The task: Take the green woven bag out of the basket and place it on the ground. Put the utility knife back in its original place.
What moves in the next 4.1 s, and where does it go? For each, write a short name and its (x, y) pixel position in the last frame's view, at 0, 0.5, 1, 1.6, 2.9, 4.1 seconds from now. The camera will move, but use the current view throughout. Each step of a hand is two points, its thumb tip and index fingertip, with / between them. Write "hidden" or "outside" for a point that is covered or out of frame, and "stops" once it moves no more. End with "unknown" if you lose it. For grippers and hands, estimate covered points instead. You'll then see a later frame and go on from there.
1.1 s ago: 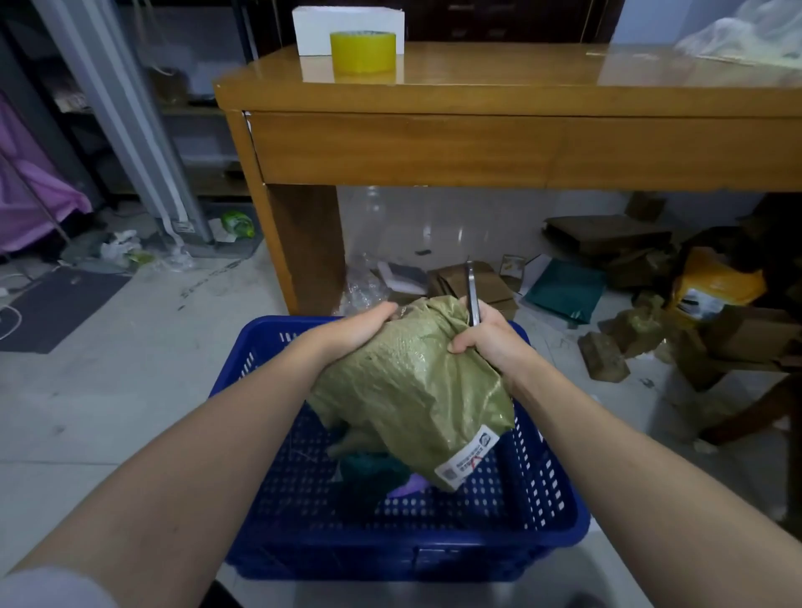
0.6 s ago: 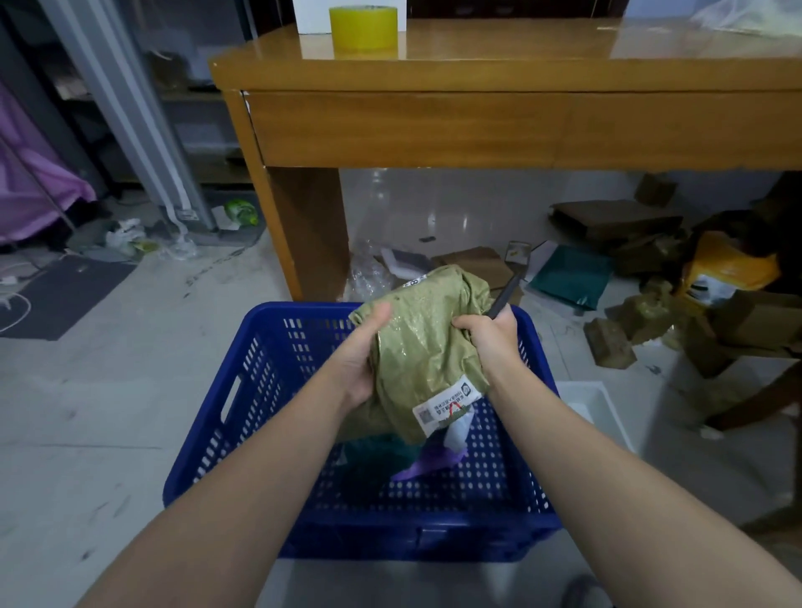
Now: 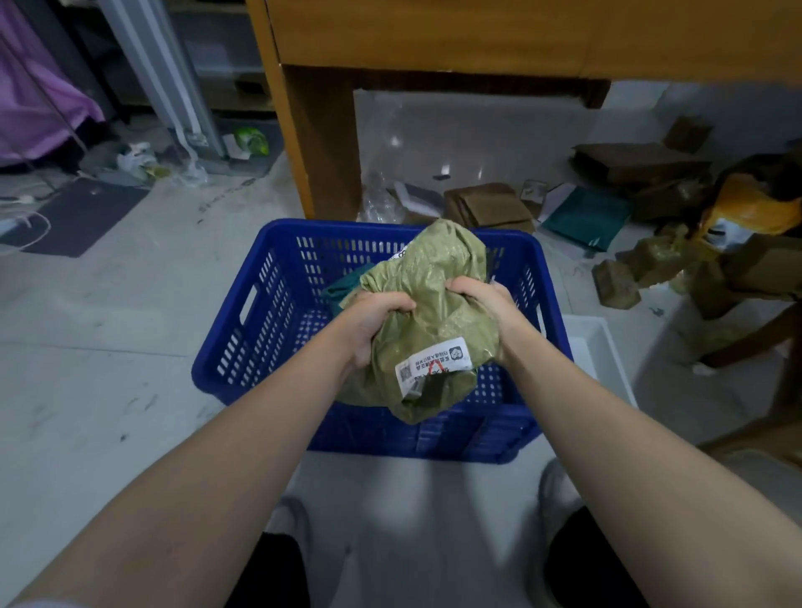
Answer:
green woven bag: (426, 323) (416, 498) (408, 538) (399, 503) outside hidden
black utility knife: hidden hidden (475, 481) (460, 482) (449, 410) (581, 329)
left hand: (414, 311)/(422, 306) (410, 447)/(404, 434) (406, 506)/(390, 485) (390, 476)/(358, 463) (431, 397)/(435, 407) (576, 294)/(571, 298)
right hand: (436, 284)/(451, 285) (438, 433)/(447, 410) (433, 503)/(438, 483) (419, 491)/(428, 491) (443, 423)/(453, 436) (583, 325)/(580, 326)

